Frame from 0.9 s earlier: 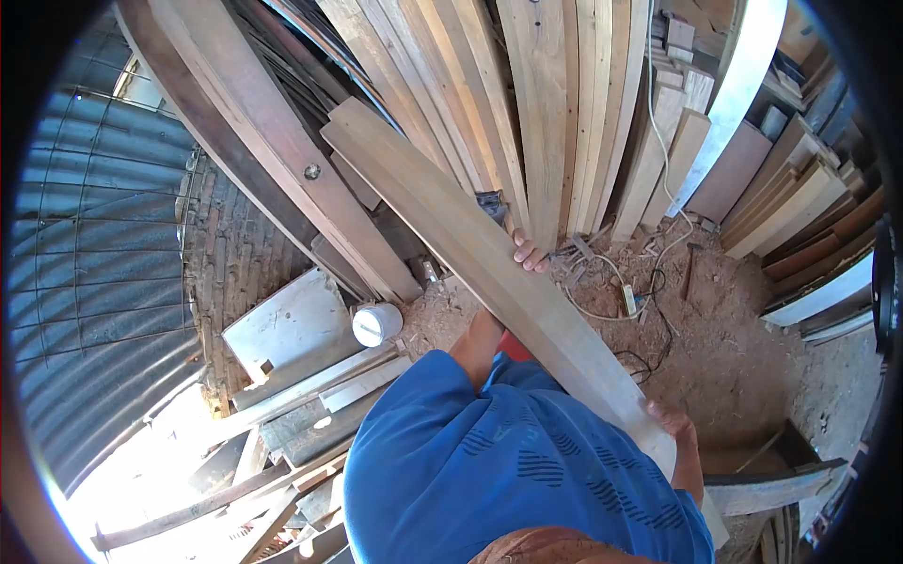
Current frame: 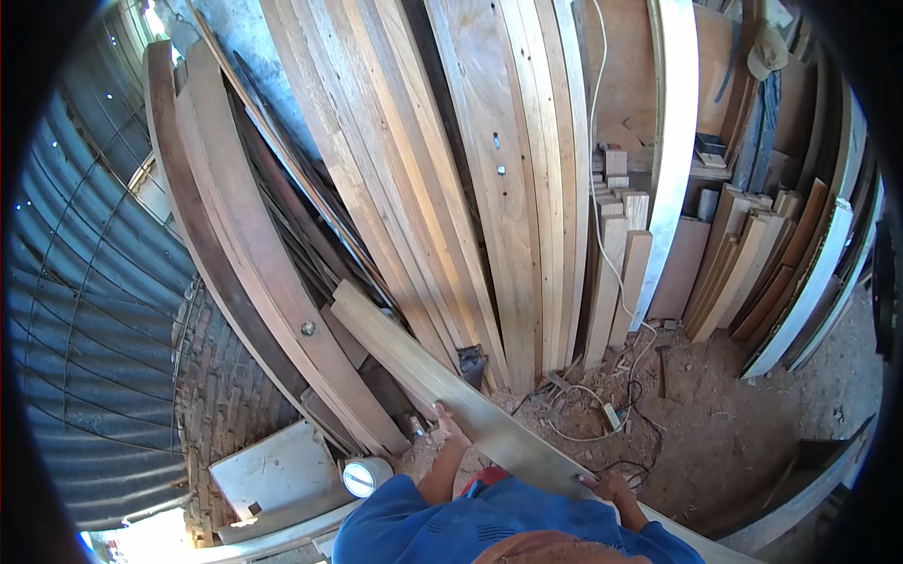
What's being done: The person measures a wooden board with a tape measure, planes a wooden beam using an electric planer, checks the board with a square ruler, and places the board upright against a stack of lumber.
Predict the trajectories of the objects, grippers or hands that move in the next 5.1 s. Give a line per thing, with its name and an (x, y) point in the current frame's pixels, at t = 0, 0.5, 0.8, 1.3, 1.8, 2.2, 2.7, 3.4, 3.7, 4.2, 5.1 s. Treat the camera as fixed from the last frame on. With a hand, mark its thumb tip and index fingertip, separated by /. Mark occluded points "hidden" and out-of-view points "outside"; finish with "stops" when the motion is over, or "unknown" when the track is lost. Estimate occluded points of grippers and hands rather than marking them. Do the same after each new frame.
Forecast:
long light wooden board: (511, 444) (522, 464) (530, 469) (559, 438) (549, 369) (540, 371) (390, 385) (385, 324) (386, 297) (370, 297) (370, 302)
left hand: (433, 404)/(456, 401) (426, 417)/(441, 417) (421, 417)/(442, 415) (431, 402)/(456, 384) (423, 328)/(440, 312) (463, 371)/(465, 324) (169, 299)/(176, 235) (256, 258)/(251, 216) (285, 228)/(278, 204) (293, 254)/(291, 222) (304, 234)/(281, 233)
right hand: (579, 480)/(601, 485) (609, 513)/(624, 512) (612, 511)/(635, 506) (653, 477)/(678, 468) (686, 419)/(711, 403) (630, 407)/(653, 392) (452, 404)/(483, 360) (425, 354)/(450, 323) (417, 322)/(444, 300) (403, 316)/(426, 296) (399, 322)/(425, 296)

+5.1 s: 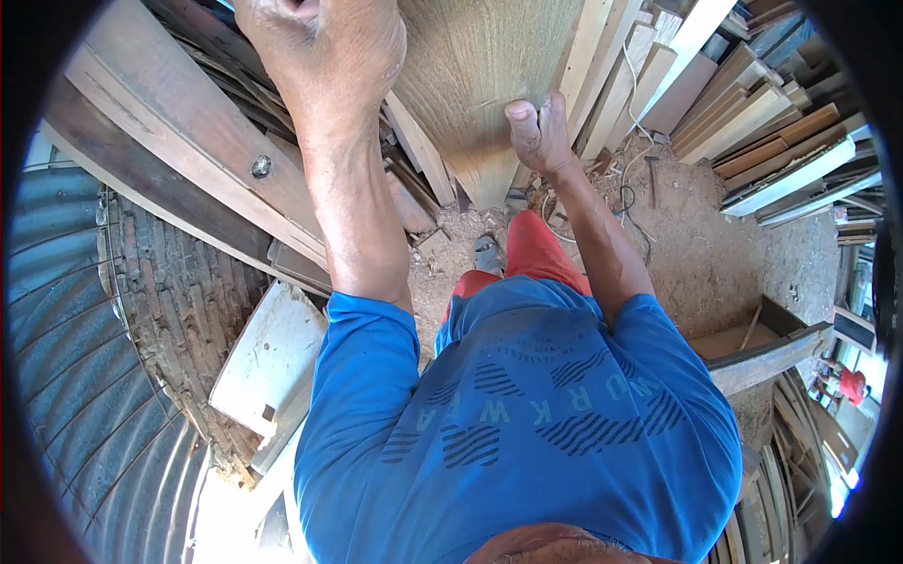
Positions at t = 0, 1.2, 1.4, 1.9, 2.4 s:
long light wooden board: (477, 70) (329, 66) (337, 116) (381, 232) (360, 284)
left hand: outside (369, 109)/(316, 95) (324, 130)/(296, 114) (233, 217)/(247, 203) (203, 290)/(222, 284)
right hand: (503, 109)/(503, 71) (564, 128)/(562, 135) (558, 192)/(562, 193) (526, 220)/(524, 212) (522, 219)/(519, 213)

